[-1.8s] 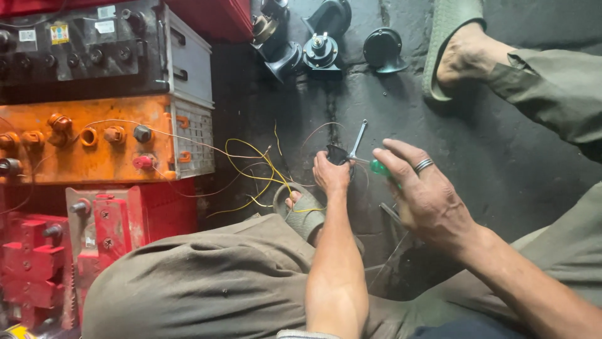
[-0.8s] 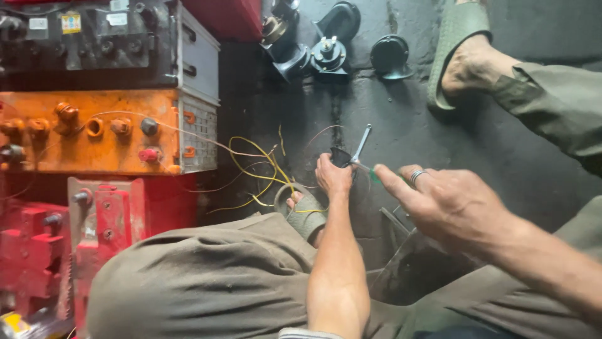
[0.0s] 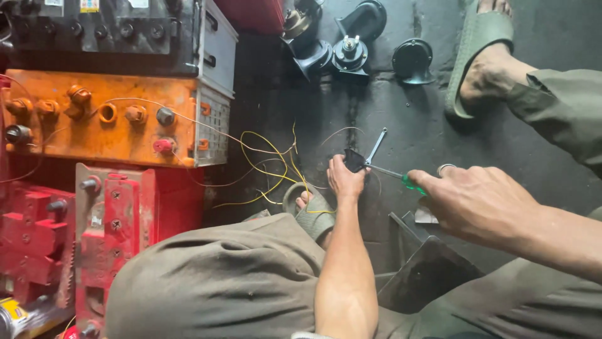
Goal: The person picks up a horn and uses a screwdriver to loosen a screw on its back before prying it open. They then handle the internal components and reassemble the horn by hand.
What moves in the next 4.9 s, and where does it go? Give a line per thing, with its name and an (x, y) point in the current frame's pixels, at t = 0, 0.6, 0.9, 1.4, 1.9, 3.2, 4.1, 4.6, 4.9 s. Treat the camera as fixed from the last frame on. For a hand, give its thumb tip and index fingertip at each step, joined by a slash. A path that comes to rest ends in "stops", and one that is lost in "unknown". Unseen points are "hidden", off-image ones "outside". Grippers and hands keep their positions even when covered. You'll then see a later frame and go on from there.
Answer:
black snail horn with metal back: (354, 160) (354, 167) (401, 155) (373, 146) (373, 148) (376, 156) (375, 160) stops
green-handled screwdriver: (403, 177) (464, 171) (428, 182) (434, 188) stops
thin yellow wire: (282, 172) (295, 195) (366, 190) (329, 169) (322, 149) (315, 165) (308, 163) stops
left hand: (369, 169)/(343, 157) (361, 168)/(341, 151) (377, 158)/(378, 111) (342, 132)/(371, 128) (359, 134)/(369, 137) (367, 148)/(369, 147) (369, 154)/(372, 147) stops
right hand: (424, 213)/(420, 174) (477, 157)/(480, 156) (452, 164)/(453, 146) (437, 113)/(438, 106) (436, 99)/(437, 95) (387, 146)/(383, 144) (382, 153)/(382, 151) (386, 151)/(383, 146) (388, 151)/(382, 145)

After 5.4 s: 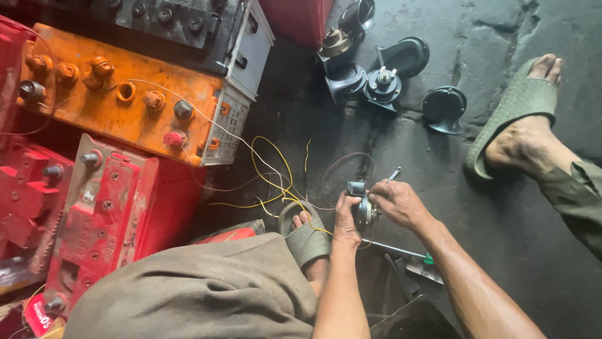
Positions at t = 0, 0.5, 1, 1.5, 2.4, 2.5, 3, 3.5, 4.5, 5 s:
right hand: (371, 198)/(372, 195) (375, 201)/(374, 198) (373, 197)/(371, 193) (375, 199)/(374, 192) (375, 190)/(374, 195) (375, 193)/(371, 197) (371, 190)/(370, 198) (371, 191)/(374, 196) (386, 186)/(399, 189) (399, 192)/(416, 181)

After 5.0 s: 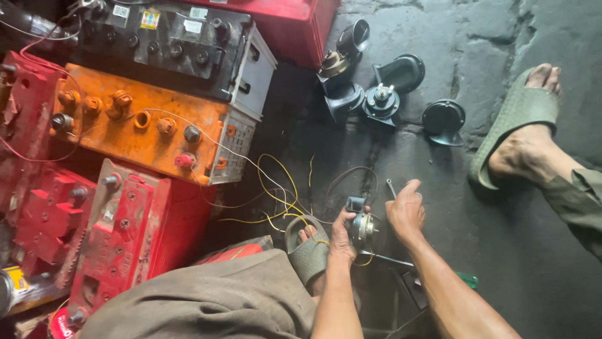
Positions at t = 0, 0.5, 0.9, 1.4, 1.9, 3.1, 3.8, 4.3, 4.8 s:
black snail horn with metal back: (361, 222) (360, 219) (358, 216) (359, 216) (362, 215) (366, 222) (371, 221) (382, 220) (384, 217)
small silver wrench: (392, 191) (384, 202) (379, 194) (378, 193) (374, 189) (376, 180) (373, 206) (414, 180) (397, 207)
thin yellow wire: (293, 209) (290, 208) (288, 205) (288, 204) (289, 204) (276, 226) stops
left hand: (352, 212)/(358, 203) (350, 210)/(356, 201) (349, 209)/(357, 201) (350, 208)/(355, 199) (352, 207)/(356, 200) (352, 204)/(367, 199) (357, 205)/(373, 204) (372, 203)/(378, 191) (373, 204)/(380, 189)
right hand: (397, 201)/(413, 188) (385, 205)/(393, 199) (379, 205)/(379, 201) (373, 191)/(367, 181) (366, 196)/(371, 171) (373, 174)/(377, 157) (372, 202)/(382, 188) (412, 167)/(415, 157) (392, 199)/(402, 187)

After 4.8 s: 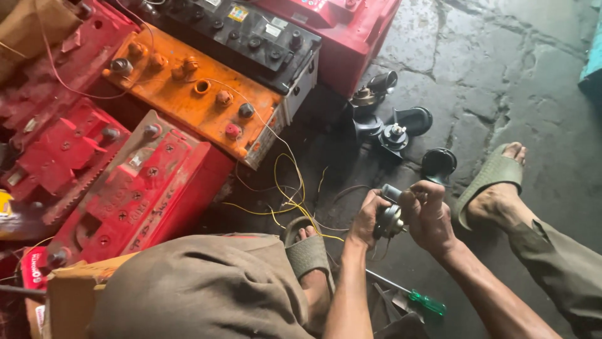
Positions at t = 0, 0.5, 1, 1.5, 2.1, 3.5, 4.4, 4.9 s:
black snail horn with metal back: (390, 215) (390, 216) (388, 213) (397, 215) (399, 218) (408, 217) (410, 220) (409, 214)
small silver wrench: (416, 197) (428, 193) (430, 191) (433, 189) (430, 190) (451, 186) (440, 190) (449, 182)
left hand: (385, 202)/(391, 193) (386, 201)/(389, 191) (383, 196)/(392, 193) (390, 199)/(408, 197) (396, 204)/(415, 200) (404, 202)/(421, 199) (411, 204)/(429, 199) (404, 201)/(423, 186)
right hand: (410, 193)/(421, 184) (437, 177)/(443, 173) (407, 199)/(418, 190) (423, 188)/(434, 180) (432, 180)/(433, 178) (442, 183)/(449, 177) (447, 177)/(444, 180) (473, 168)/(464, 165)

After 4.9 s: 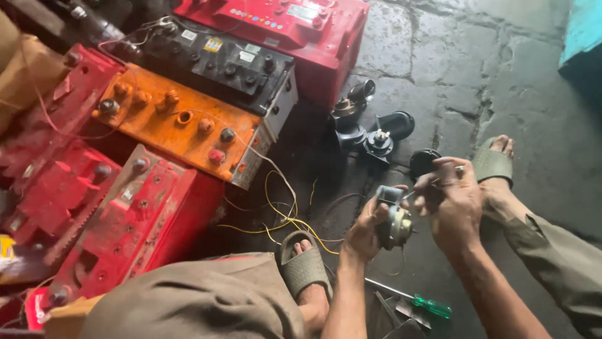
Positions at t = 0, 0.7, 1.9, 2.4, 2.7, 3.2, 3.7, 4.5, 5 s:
black snail horn with metal back: (394, 220) (359, 202) (366, 178) (364, 176) (372, 178) (368, 179) (378, 192) (368, 188) (363, 182)
small silver wrench: (428, 185) (426, 189) (422, 183) (406, 216) (395, 219) (398, 220) (391, 232) (405, 200) (404, 200)
thin yellow wire: (290, 220) (306, 201) (301, 208) (305, 202) (306, 204) (307, 203) (308, 206) (301, 205) (308, 197)
left hand: (385, 209)/(407, 191) (340, 181)/(360, 167) (336, 159)/(369, 156) (339, 167)/(354, 154) (345, 166)/(359, 152) (341, 167)/(359, 151) (349, 175)/(366, 161) (350, 174)/(361, 169) (348, 167)/(353, 165)
right hand: (448, 169)/(441, 167) (450, 194)/(423, 195) (432, 206)/(433, 199) (422, 226)/(407, 226) (414, 229)/(398, 228) (416, 230)/(396, 230) (415, 229)/(394, 228) (384, 202)/(389, 194) (380, 196)/(384, 191)

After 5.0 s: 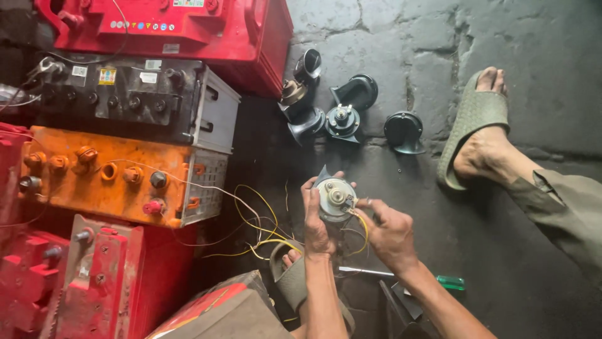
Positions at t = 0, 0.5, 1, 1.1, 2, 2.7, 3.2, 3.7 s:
black snail horn with metal back: (335, 199) (342, 203) (345, 209) (343, 208) (334, 260) (319, 262) (333, 290) (349, 290)
small silver wrench: (384, 207) (386, 201) (390, 198) (393, 198) (416, 201) (403, 241) (444, 227) (415, 245)
thin yellow wire: (277, 237) (273, 239) (270, 242) (270, 240) (237, 270) (218, 310) (251, 270) (248, 266)
left hand: (312, 189)/(320, 180) (322, 184)/(322, 186) (331, 192)/(326, 187) (342, 210)/(327, 181) (330, 286)/(322, 249) (315, 270)/(306, 265) (343, 289)/(319, 250) (358, 300)/(339, 255)
right hand: (356, 212)/(360, 203) (362, 207)/(364, 204) (370, 205)/(367, 207) (377, 201)/(372, 205) (387, 215)/(380, 215) (366, 257)/(365, 249) (399, 234)/(391, 220) (379, 264)/(372, 260)

